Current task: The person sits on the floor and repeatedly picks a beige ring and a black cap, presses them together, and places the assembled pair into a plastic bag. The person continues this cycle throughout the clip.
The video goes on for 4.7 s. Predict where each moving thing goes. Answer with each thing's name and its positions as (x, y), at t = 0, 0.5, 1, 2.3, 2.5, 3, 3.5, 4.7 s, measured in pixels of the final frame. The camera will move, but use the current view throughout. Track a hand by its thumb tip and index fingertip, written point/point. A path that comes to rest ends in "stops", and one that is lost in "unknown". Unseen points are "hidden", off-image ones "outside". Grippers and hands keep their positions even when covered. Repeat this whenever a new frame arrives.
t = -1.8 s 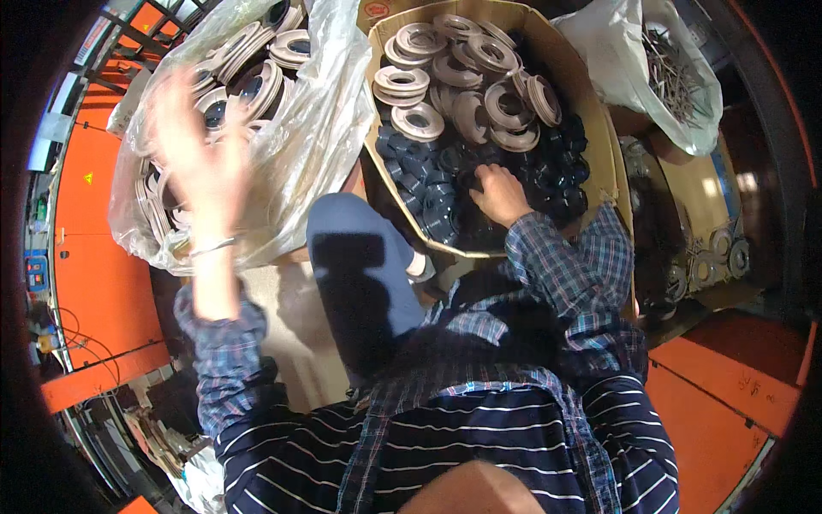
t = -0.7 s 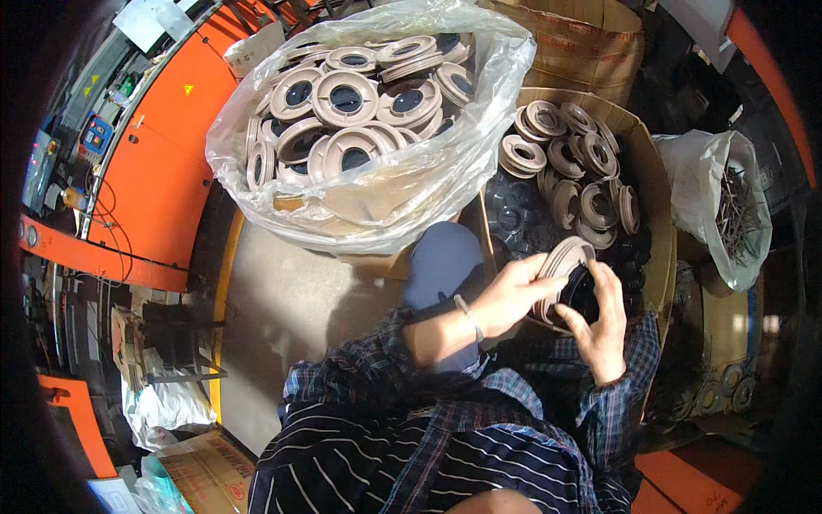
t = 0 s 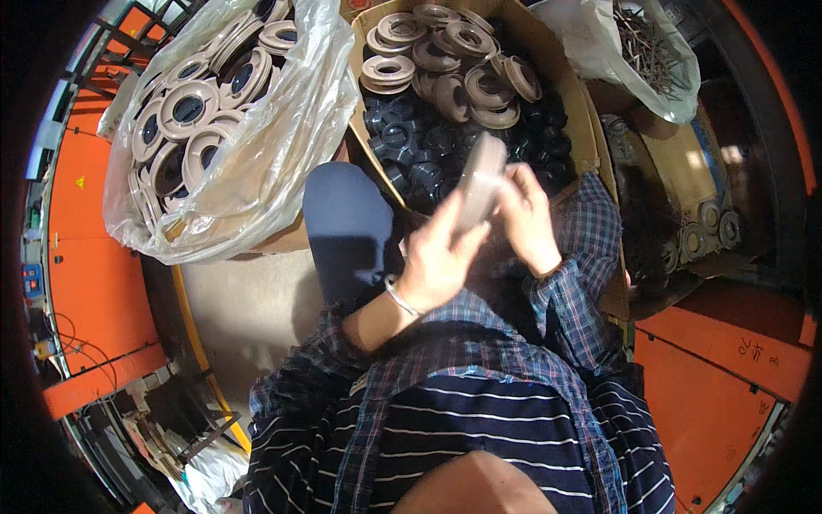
beige plastic ring: (482, 182) (487, 197) (465, 235) (152, 162) (124, 157) stops
black plastic cap: (481, 192) (472, 204) (462, 217) hidden hidden hidden hidden hidden
beige plastic ring: (450, 98) (450, 98) (450, 98) (438, 102) (462, 149) (473, 198) (474, 203) (463, 201)
black plastic cap: hidden hidden hidden (495, 139) (477, 166) (491, 209) (492, 208) (477, 209)
left hand: (478, 224)/(465, 193) (485, 246)/(482, 198) (466, 283)/(473, 243) (438, 82)/(439, 81) (456, 145)/(468, 128) (462, 218)/(465, 189) (471, 217)/(472, 188) (453, 213)/(452, 187)
right hand: (489, 178)/(489, 166) (507, 192)/(488, 183) (493, 204)/(448, 221) (502, 125)/(504, 118) (492, 146)/(488, 124) (477, 218)/(502, 182) (478, 219)/(503, 193) (482, 215)/(498, 197)

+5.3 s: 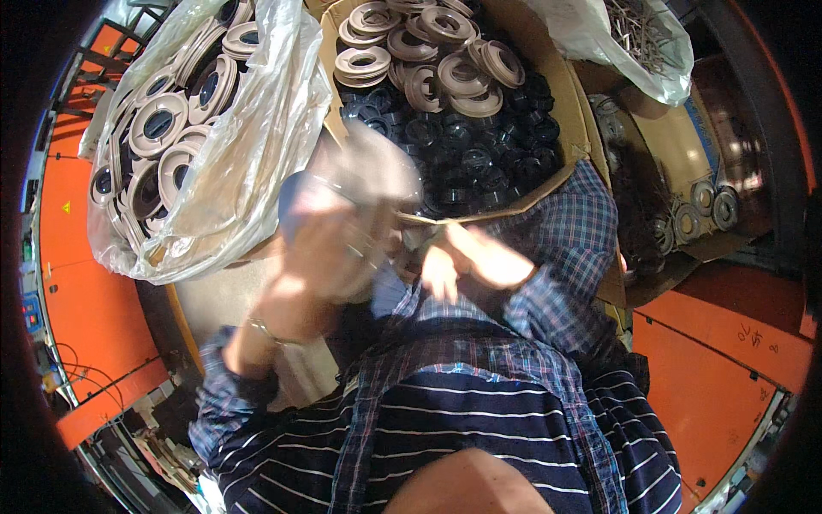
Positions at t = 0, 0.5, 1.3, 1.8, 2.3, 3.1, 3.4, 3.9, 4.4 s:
beige plastic ring: (370, 173) (126, 118) stops
black plastic cap: (273, 141) (125, 118) stops
beige plastic ring: (460, 73) (466, 72) (406, 122) (442, 214) (460, 207) (439, 220) (458, 224) (427, 240) (140, 145)
black plastic cap: hidden hidden (471, 122) (466, 222) (464, 223) (462, 224) (455, 215) (422, 229) (140, 145)
left hand: (338, 256)/(350, 220) (457, 101)/(460, 70) (369, 90)/(391, 89) (430, 219)/(442, 188) (470, 243)/(456, 194) (439, 238)/(433, 203) (460, 259)/(449, 211) (419, 291)/(431, 257) (329, 89)/(313, 43)
right hand: (450, 228)/(426, 272) (468, 177)/(483, 158) (475, 154)/(479, 142) (451, 251)/(461, 184) (486, 197)/(470, 184) (444, 230)/(468, 190) (476, 193)/(447, 214) (456, 202)/(406, 256) (460, 186)/(483, 163)

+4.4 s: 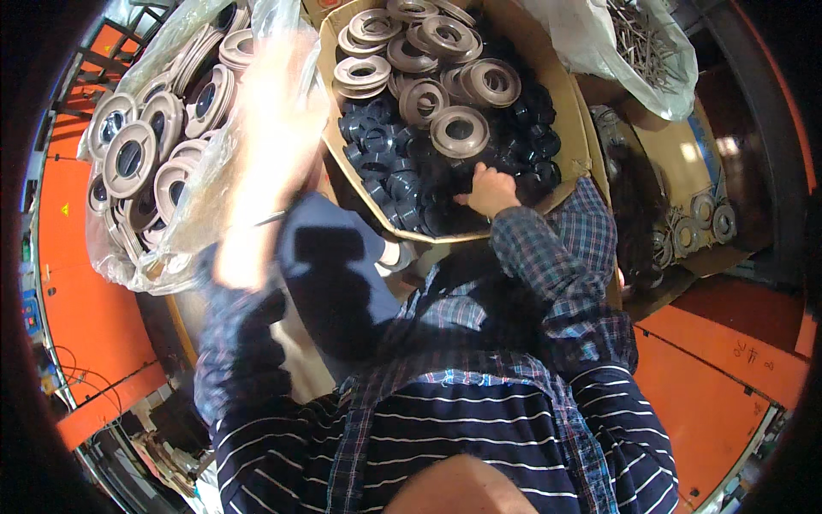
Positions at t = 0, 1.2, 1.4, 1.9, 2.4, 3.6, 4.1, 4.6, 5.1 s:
beige plastic ring: (459, 131) (423, 221) (423, 222) (439, 217) (441, 214) (424, 215) (165, 241) (183, 282) (205, 320)
black plastic cap: hidden (445, 243) (442, 243) (459, 239) (462, 232) (433, 241) hidden hidden hidden
left hand: (327, 105)/(310, 57) (401, 216)/(425, 190) (419, 235)/(426, 210) (439, 235)/(435, 205) (432, 233)/(436, 207) (430, 249)/(422, 218) (203, 267)/(170, 242) (422, 106)/(400, 78) (419, 95)/(423, 94)
right hand: (459, 200)/(483, 176) (443, 260)/(448, 194) (435, 251)/(453, 194) (448, 245)/(473, 194) (447, 245)/(472, 188) (455, 248)/(462, 198) (435, 196)/(442, 225) (465, 201)/(466, 179) (483, 129)/(493, 109)

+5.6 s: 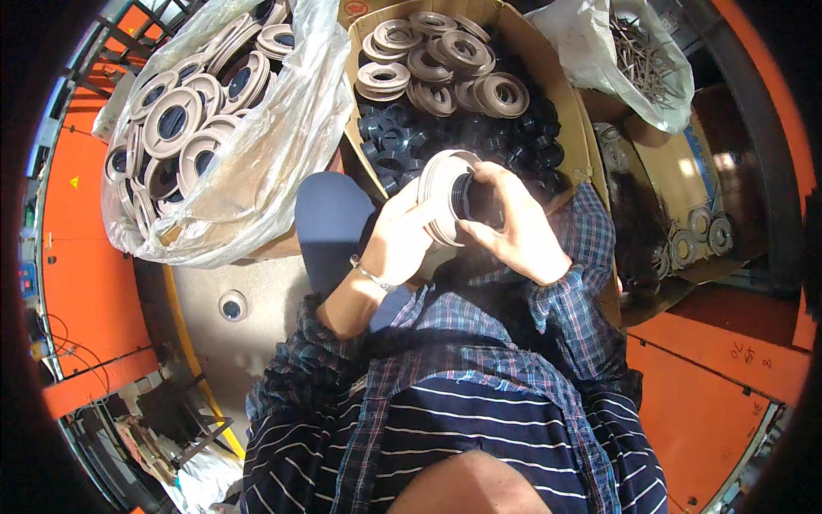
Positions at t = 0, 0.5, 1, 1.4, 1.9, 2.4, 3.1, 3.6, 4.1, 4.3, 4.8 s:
beige plastic ring: (450, 197) (460, 200) (457, 219) (475, 206) (462, 216) (456, 209) (454, 206) (445, 204) (443, 212) (444, 195) (436, 204)
black plastic cap: (475, 200) (482, 198) (479, 220) (480, 219) (481, 219) (476, 214) (470, 208) (466, 207) (459, 213) (464, 198) (454, 215)
left hand: (438, 192)/(450, 169) (464, 233)/(450, 196) (440, 215)/(448, 192) (477, 246)/(463, 204) (461, 230)/(450, 197) (453, 218)/(443, 183) (444, 206)/(442, 196) (448, 217)/(435, 198) (428, 203)/(433, 200) (447, 212)/(428, 189) (433, 235)/(426, 198)
right hand: (470, 225)/(475, 186) (468, 222)/(485, 180) (460, 238)/(485, 184) (489, 202)/(480, 194) (459, 229)/(488, 192) (459, 214)/(486, 192) (448, 217)/(482, 198) (441, 215)/(469, 183) (440, 220)/(461, 182) (445, 207)/(468, 176) (458, 227)/(464, 201)

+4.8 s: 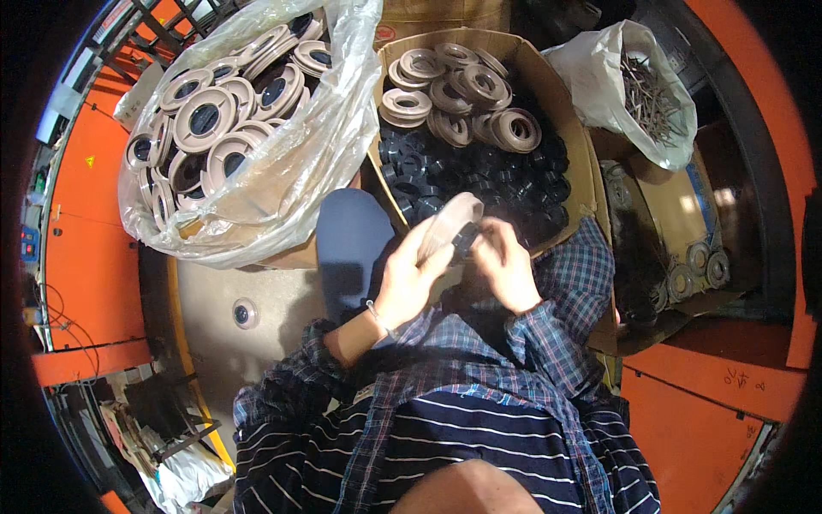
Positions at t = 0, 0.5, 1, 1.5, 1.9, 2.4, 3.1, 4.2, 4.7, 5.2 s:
beige plastic ring: (451, 229) (496, 282) (207, 103) (213, 54) hidden hidden hidden hidden hidden hidden
black plastic cap: (466, 240) (495, 278) (205, 99) hidden hidden hidden hidden hidden hidden hidden
beige plastic ring: hidden hidden hidden hidden hidden (420, 70) (437, 142) (405, 224) (451, 232) (453, 247)
black plastic cap: hidden hidden hidden hidden hidden hidden hidden (465, 227) (470, 236) (473, 249)
left hand: (448, 256)/(443, 222) (459, 323)/(482, 306) (236, 111)/(216, 85) (229, 54)/(219, 34) (471, 76)/(453, 63) (450, 84)/(422, 69) (463, 168)/(446, 150) (405, 239)/(410, 214) (460, 261)/(451, 228) (454, 255)/(459, 234)
right hand: (470, 252)/(477, 228) (493, 249)/(451, 244) (452, 278)/(456, 280) (463, 250)/(469, 251) (491, 95)/(501, 93) (470, 76)/(484, 75) (525, 167)/(530, 162) (467, 247)/(476, 242) (461, 260)/(478, 210) (464, 276)/(477, 222)

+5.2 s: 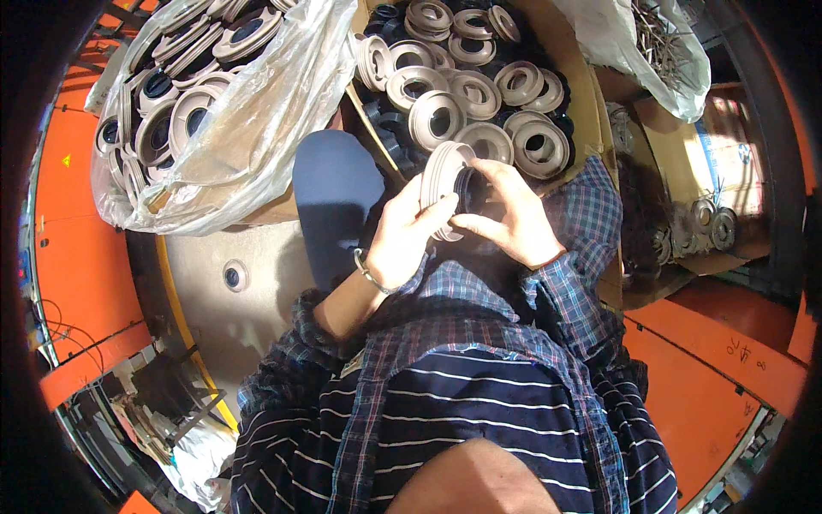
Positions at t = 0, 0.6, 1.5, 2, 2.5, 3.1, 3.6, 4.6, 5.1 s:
beige plastic ring: (447, 189) (463, 190) (448, 201) (444, 213) (460, 194) (452, 198) (449, 186) stops
black plastic cap: (470, 190) (470, 195) (470, 202) (462, 209) (467, 206) (472, 201) (466, 194) (469, 191) (465, 198)
left hand: (448, 197)/(453, 173) (469, 232)/(457, 183) (446, 212)/(440, 191) (432, 202)/(437, 188) (466, 230)/(447, 189) (455, 208)/(449, 179) (447, 202)/(440, 177) (448, 213)/(439, 183) (450, 229)/(435, 188)
right hand: (460, 221)/(474, 159) (473, 193)/(470, 181) (445, 210)/(473, 183) (446, 227)/(467, 184) (474, 180)/(467, 184) (453, 212)/(476, 174) (473, 185)/(474, 193) (462, 206)/(484, 167) (470, 192)/(473, 187)

